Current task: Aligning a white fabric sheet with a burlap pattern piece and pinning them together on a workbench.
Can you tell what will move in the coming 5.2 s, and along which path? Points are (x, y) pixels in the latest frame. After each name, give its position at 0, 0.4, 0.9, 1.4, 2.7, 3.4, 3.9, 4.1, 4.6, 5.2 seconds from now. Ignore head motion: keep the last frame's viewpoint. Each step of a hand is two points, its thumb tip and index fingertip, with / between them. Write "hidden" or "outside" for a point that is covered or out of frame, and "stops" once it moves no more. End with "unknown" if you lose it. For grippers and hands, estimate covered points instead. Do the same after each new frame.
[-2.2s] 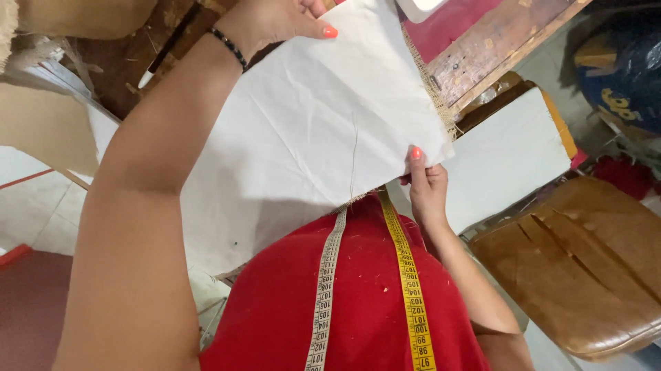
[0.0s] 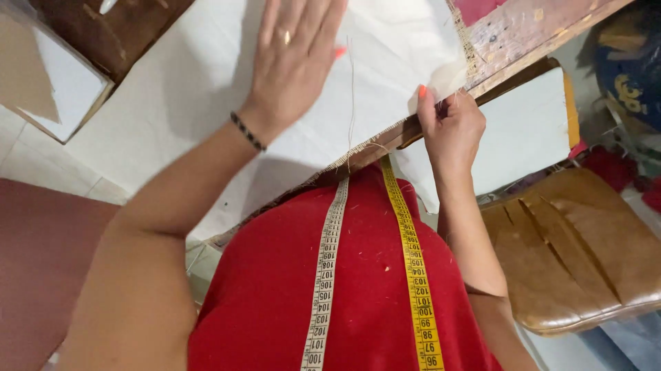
white fabric sheet with burlap backing: (243, 93) (238, 85) (234, 78) (253, 59) (282, 84) stops
small sewing pin: hidden hidden hidden hidden hidden hidden hidden (391, 66) (398, 114) (401, 112)
left hand: (348, 41)/outside (364, 114)/(348, 39) (356, 128)/(358, 78) (357, 145)/(376, 116) (347, 160)/(376, 161) (358, 149)/(386, 146) (352, 141)/(386, 139) (354, 152)/(378, 144) (375, 137)/(386, 119) (391, 148)/(405, 92)
right hand: (428, 90)/(445, 120) (442, 81)/(452, 99) (440, 83)/(455, 79) outside outside unknown

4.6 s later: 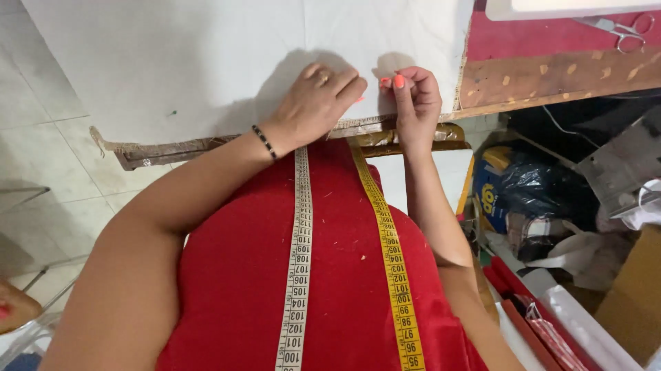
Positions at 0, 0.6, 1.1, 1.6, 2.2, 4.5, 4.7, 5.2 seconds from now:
white fabric sheet with burlap backing: (258, 46) (258, 46) (258, 46) (264, 47) (265, 50) (340, 29) (357, 28) (386, 32)
round burlap piece: hidden hidden hidden hidden hidden outside (201, 40) (282, 31)
small sewing pin: (382, 78) (386, 76) (391, 93) (380, 88) (377, 86) hidden hidden hidden
left hand: (357, 105)/(369, 84) (373, 118)/(390, 52) (373, 118)/(362, 92) (376, 120)/(370, 92) (369, 93)/(366, 93) (74, 83)/(118, 75) (130, 102)/(136, 90) (186, 136)/(188, 107)
right hand: (402, 77)/(401, 73) (397, 81)/(397, 79) (398, 96)/(398, 89) (390, 86)/(393, 88) (387, 85)/(390, 86) (240, 56)/(191, 30) (241, 106)/(218, 99) (296, 89)/(278, 78)

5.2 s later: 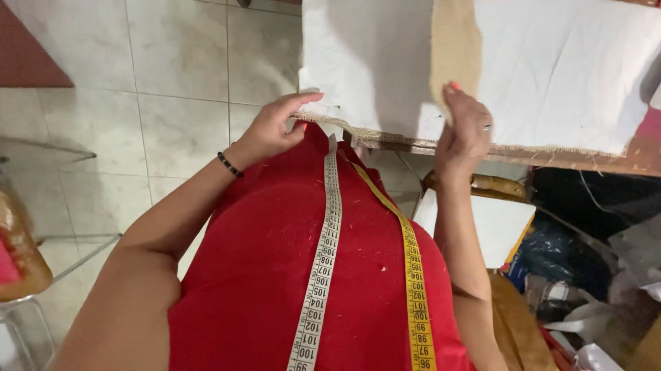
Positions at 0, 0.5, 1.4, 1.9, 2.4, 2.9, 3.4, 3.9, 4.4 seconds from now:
white fabric sheet with burlap backing: (475, 67) (481, 69) (483, 64) (477, 56) (481, 62) (431, 89) (483, 72) (418, 90) (437, 73)
round burlap piece: (455, 46) (400, 67) (434, 69) (413, 144) (386, 106) (504, 82) (541, 93) outside (616, 243)
left hand: (302, 121)/(318, 94) (308, 115)/(319, 109) (309, 117)/(320, 109) (311, 103)/(318, 97) (311, 108)/(319, 100) (301, 118)/(317, 101) (412, 86)/(410, 104) (259, 163)/(257, 165) (551, 90)/(561, 106)
right hand: (443, 99)/(434, 86) (376, 123)/(377, 105) (466, 122)/(460, 114) (461, 100)/(456, 96) (417, 72)/(418, 81) (565, 141)/(572, 127) (651, 135)/(649, 122) outside outside/(659, 294)

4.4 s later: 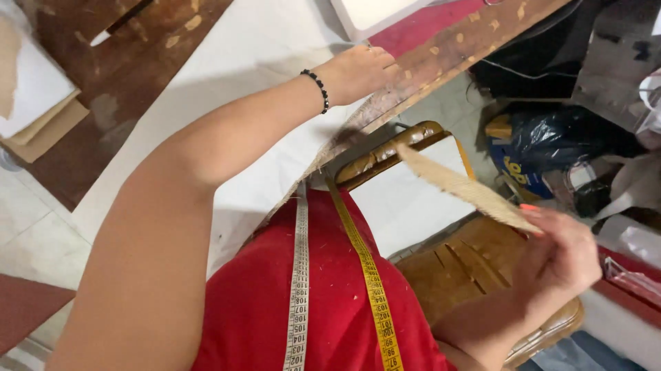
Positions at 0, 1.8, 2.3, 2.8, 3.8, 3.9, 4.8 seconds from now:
white fabric sheet with burlap backing: (253, 139) hidden outside (265, 110) (242, 183) (290, 171) (257, 184)
round burlap piece: (465, 189) (269, 358) (243, 240) (595, 192) (233, 153) (214, 164) (181, 184)
right hand: (561, 221)/(537, 217) outside/(264, 354) (226, 174)/(305, 127) (561, 81)/(636, 53) (218, 89)/(227, 85) (209, 115)/(221, 115) (144, 147)/(133, 140)

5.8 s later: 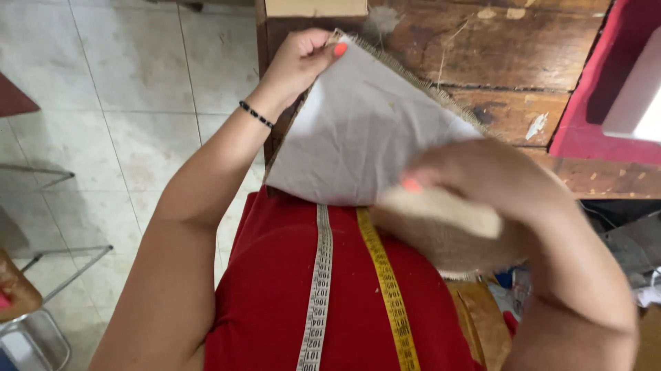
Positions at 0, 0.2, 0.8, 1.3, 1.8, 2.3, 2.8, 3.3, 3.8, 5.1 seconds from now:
white fabric sheet with burlap backing: (398, 139) (433, 169) (424, 165) (431, 162) (435, 163) (416, 166) (409, 172) (405, 173) (408, 168) (393, 169)
round burlap piece: (449, 229) (376, 139) (346, 137) (338, 124) (339, 126) (339, 124) (337, 125) (337, 122) (336, 122) (332, 105)
left hand: (345, 46)/(337, 61) (343, 52)/(345, 55) (343, 50)/(342, 55) (338, 56)/(346, 52) (342, 59)/(348, 55) (369, 84)/(365, 69) (364, 78)/(361, 60) (364, 76)/(357, 60) (369, 80)/(363, 70) (364, 55)/(340, 61)
right hand: (418, 178)/(401, 185) (360, 91)/(353, 92) (370, 91)/(372, 94) (368, 72)/(374, 67) (364, 85)/(383, 74) (401, 104)/(418, 89) (380, 102)/(398, 94) (381, 86)/(393, 75) (380, 84)/(391, 78) (395, 93)/(415, 89)

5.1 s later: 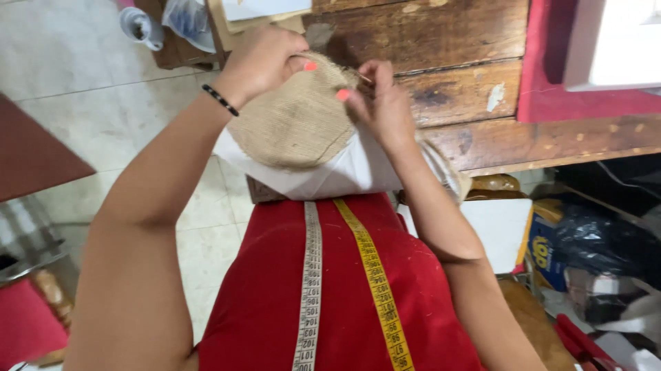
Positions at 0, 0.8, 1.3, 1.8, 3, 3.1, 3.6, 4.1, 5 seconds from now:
white fabric sheet with burlap backing: (362, 160) (400, 156) (400, 156) (397, 156) (393, 147) (393, 145) (394, 147) (392, 153) (372, 172)
round burlap piece: (292, 111) (326, 149) (329, 155) (327, 151) (327, 149) (327, 148) (329, 150) (328, 151) (324, 144)
small sewing pin: hidden hidden hidden hidden hidden hidden hidden (351, 5) (355, 95)
left hand: (312, 63)/(291, 72) (343, 98)/(339, 96) (345, 105)/(344, 102) (343, 105)/(344, 104) (342, 102)/(341, 105) (343, 101)/(341, 106) (341, 103)/(337, 107) (343, 104)/(327, 108) (345, 97)/(339, 86)
right hand: (347, 91)/(363, 83) (457, 81)/(457, 78) (457, 19)/(457, 18) outside outside outside outside (367, 20)/(371, 29) (363, 102)/(367, 101)

